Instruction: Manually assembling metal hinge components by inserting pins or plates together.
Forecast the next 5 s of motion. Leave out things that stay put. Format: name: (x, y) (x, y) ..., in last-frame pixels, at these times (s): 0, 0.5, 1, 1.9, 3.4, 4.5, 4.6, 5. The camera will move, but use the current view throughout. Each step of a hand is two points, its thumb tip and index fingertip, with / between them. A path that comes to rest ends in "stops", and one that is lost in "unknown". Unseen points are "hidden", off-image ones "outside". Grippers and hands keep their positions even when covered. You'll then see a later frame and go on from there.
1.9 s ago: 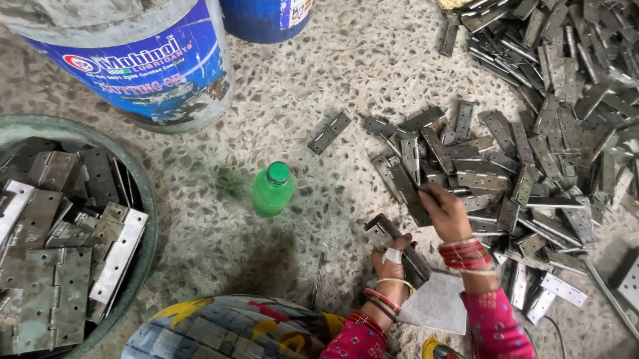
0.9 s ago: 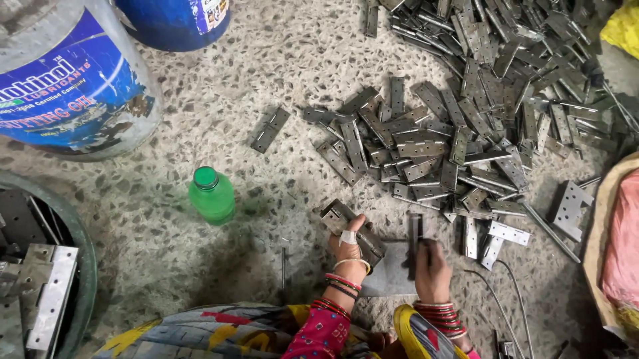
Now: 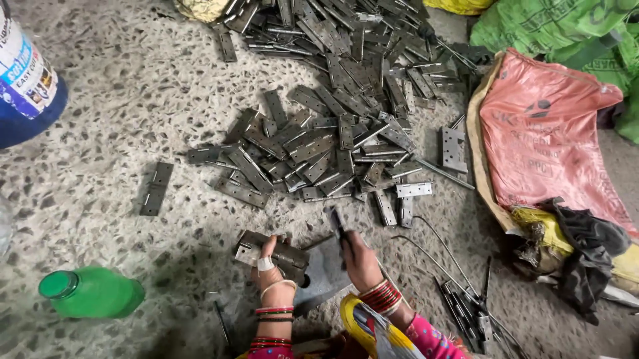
stack of metal hinges: (272, 256) (273, 259) (276, 259) (275, 259) (287, 250) (333, 255) stops
dark metal hinge: (340, 232) (331, 250) (343, 255) (341, 251) (343, 246) (358, 253) (378, 235) (347, 261)
left hand: (272, 239)/(270, 239) (273, 240)/(275, 241) (276, 238)/(273, 240) (274, 240)/(273, 240) (300, 241)/(288, 234) (343, 259)/(325, 236) stops
right hand: (353, 246)/(350, 241) (349, 256)/(345, 247) (359, 257)/(350, 251) (354, 257)/(351, 255) (359, 257)/(363, 249) (370, 279)/(371, 272) (382, 274)/(384, 267) (369, 281)/(374, 274)

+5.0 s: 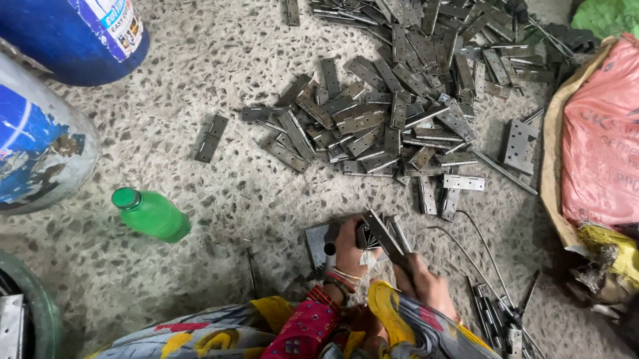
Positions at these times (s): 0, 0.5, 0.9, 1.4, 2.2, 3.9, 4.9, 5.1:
stack of metal hinges: (368, 235) (369, 232) (365, 225) (331, 222) (344, 226) hidden hidden hidden
dark metal hinge: (387, 241) (382, 243) (397, 239) (382, 240) (380, 223) hidden hidden hidden
folded steel hinge: hidden hidden hidden hidden hidden (374, 250) (422, 181) (369, 223)
left hand: (381, 242)/(367, 218) (381, 242)/(367, 215) (379, 235)/(364, 213) (338, 207)/(335, 205) (340, 209)/(346, 210) (274, 172)/(277, 167) (361, 221)/(352, 211) (369, 230)/(357, 225)
right hand: (407, 265)/(413, 260) (394, 267)/(399, 261) (401, 255)/(400, 254) (377, 270)/(391, 249) (370, 244)/(378, 237) unknown

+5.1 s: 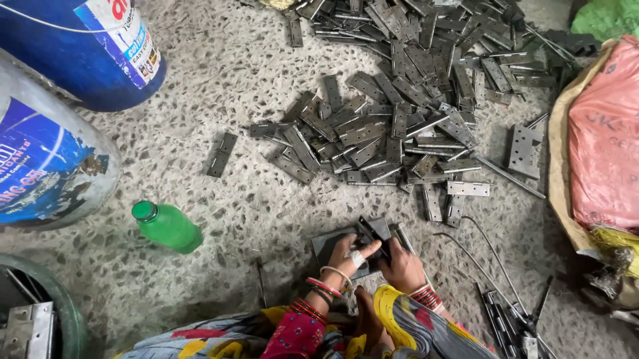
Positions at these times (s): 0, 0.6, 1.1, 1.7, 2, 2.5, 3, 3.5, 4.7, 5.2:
folded steel hinge: (375, 237) (372, 233) (356, 224) (358, 233) (357, 231) (357, 230) (361, 225) (375, 239) hidden hidden
large steel bolt: (406, 242) (406, 242) (412, 251) (387, 244) (390, 228) (395, 242) (417, 242) (396, 239) (392, 228) (392, 228)
dark metal hinge: hidden hidden hidden hidden hidden hidden hidden hidden (432, 164) (414, 207)
left hand: (376, 244)/(364, 239) (371, 236)/(362, 227) (350, 234)/(351, 216) (350, 232)/(350, 226) (345, 238)/(349, 235) (357, 238)/(348, 219) (361, 232)/(353, 223) (383, 239)/(385, 229) (352, 215)/(362, 214) (358, 219)/(353, 216)
right hand: (382, 253)/(392, 236) (386, 243)/(385, 240) (417, 276)/(429, 271) (403, 265)/(405, 253) (401, 256)/(406, 236) (393, 274)/(394, 245) (416, 278)/(425, 257) (406, 272)/(410, 245) (422, 168)/(445, 173) (407, 226)/(412, 223)

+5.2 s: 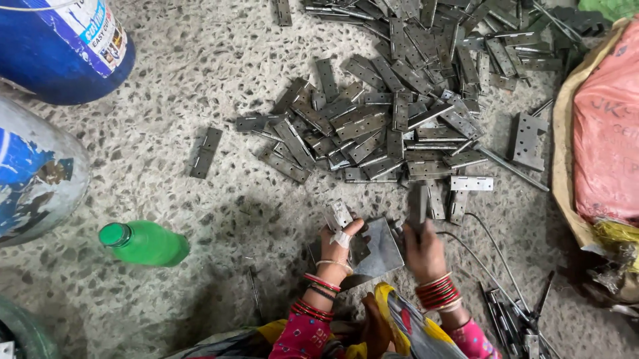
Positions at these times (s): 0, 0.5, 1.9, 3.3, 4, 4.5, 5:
stack of metal hinges: (345, 228) (344, 238) (346, 235) (346, 238) (349, 241) (352, 238) (342, 232)
dark metal hinge: (417, 207) (376, 238) hidden hidden hidden hidden hidden
dark metal hinge: (400, 112) (400, 112) (382, 198) hidden hidden hidden hidden
shiny steel hinge: (471, 183) (471, 183) (471, 183) (457, 192) hidden hidden hidden
steel hinge: (435, 201) (435, 201) (435, 201) (435, 201) (434, 195) (428, 208) (379, 232)
left hand: (359, 222)/(353, 217) (358, 227)/(349, 223) (348, 215)/(342, 216) (352, 221)/(349, 219) (358, 226)/(351, 222) (358, 229)/(350, 224) (353, 221)/(349, 219)
right hand: (410, 227)/(414, 224) (383, 250)/(392, 246) (402, 210)/(394, 206) (469, 198)/(471, 200) (423, 208)/(437, 199) (430, 219)/(425, 215) (390, 253)/(395, 233)

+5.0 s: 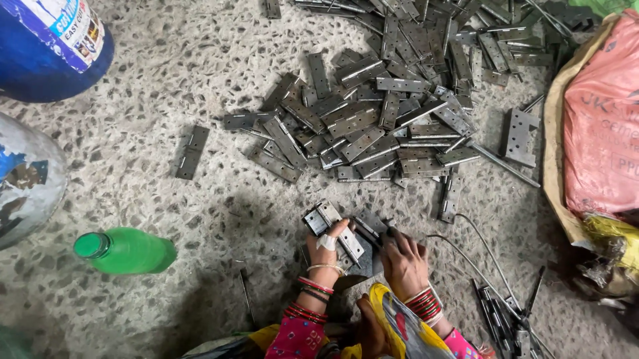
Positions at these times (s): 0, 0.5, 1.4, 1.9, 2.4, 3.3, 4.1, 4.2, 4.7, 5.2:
large steel bolt: (414, 264) (414, 264) (414, 264) (414, 264) (411, 259) (406, 253) (410, 246) (454, 244) (422, 249) (404, 253)
stack of metal hinges: (334, 233) (346, 237) (344, 243) (344, 243) (349, 238) (369, 241) (372, 244) stops
steel hinge: (371, 232) (380, 243) hidden hidden hidden hidden hidden hidden hidden hidden
steel hinge: (448, 199) (448, 199) (446, 206) (372, 238) (378, 244) hidden hidden hidden hidden hidden
left hand: (345, 222)/(341, 220) (354, 227)/(351, 221) (350, 229)/(342, 221) (350, 228)/(346, 221) (345, 225)/(343, 222) (386, 248)/(366, 228) (387, 255)/(371, 229) stops
right hand: (383, 253)/(387, 233) (396, 228)/(391, 223) (445, 215)/(451, 209) (377, 265)/(380, 242) (386, 246)/(382, 237) (416, 278)/(426, 272) (431, 279)/(426, 275) (460, 288)/(449, 276) (437, 288)/(428, 279) (416, 281)/(418, 287)

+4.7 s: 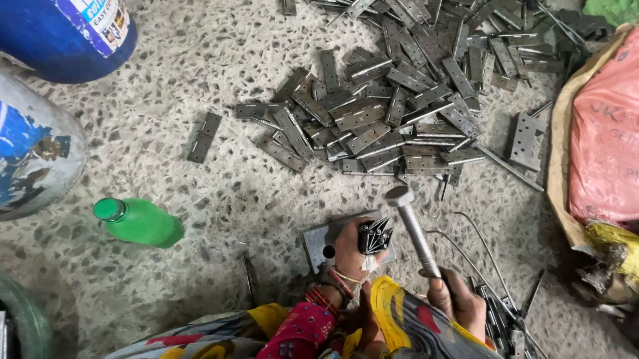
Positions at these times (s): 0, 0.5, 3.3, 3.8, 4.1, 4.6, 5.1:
large steel bolt: (418, 237) (402, 245) (394, 261) stops
left hand: (386, 249)/(371, 222) (389, 251)/(372, 219) (274, 203)/(278, 198) (310, 201)/(310, 199) (321, 205)/(319, 201) (326, 207)/(324, 202) (329, 208)/(324, 202)
right hand: (432, 279)/(425, 272) (414, 275)/(415, 283) unknown

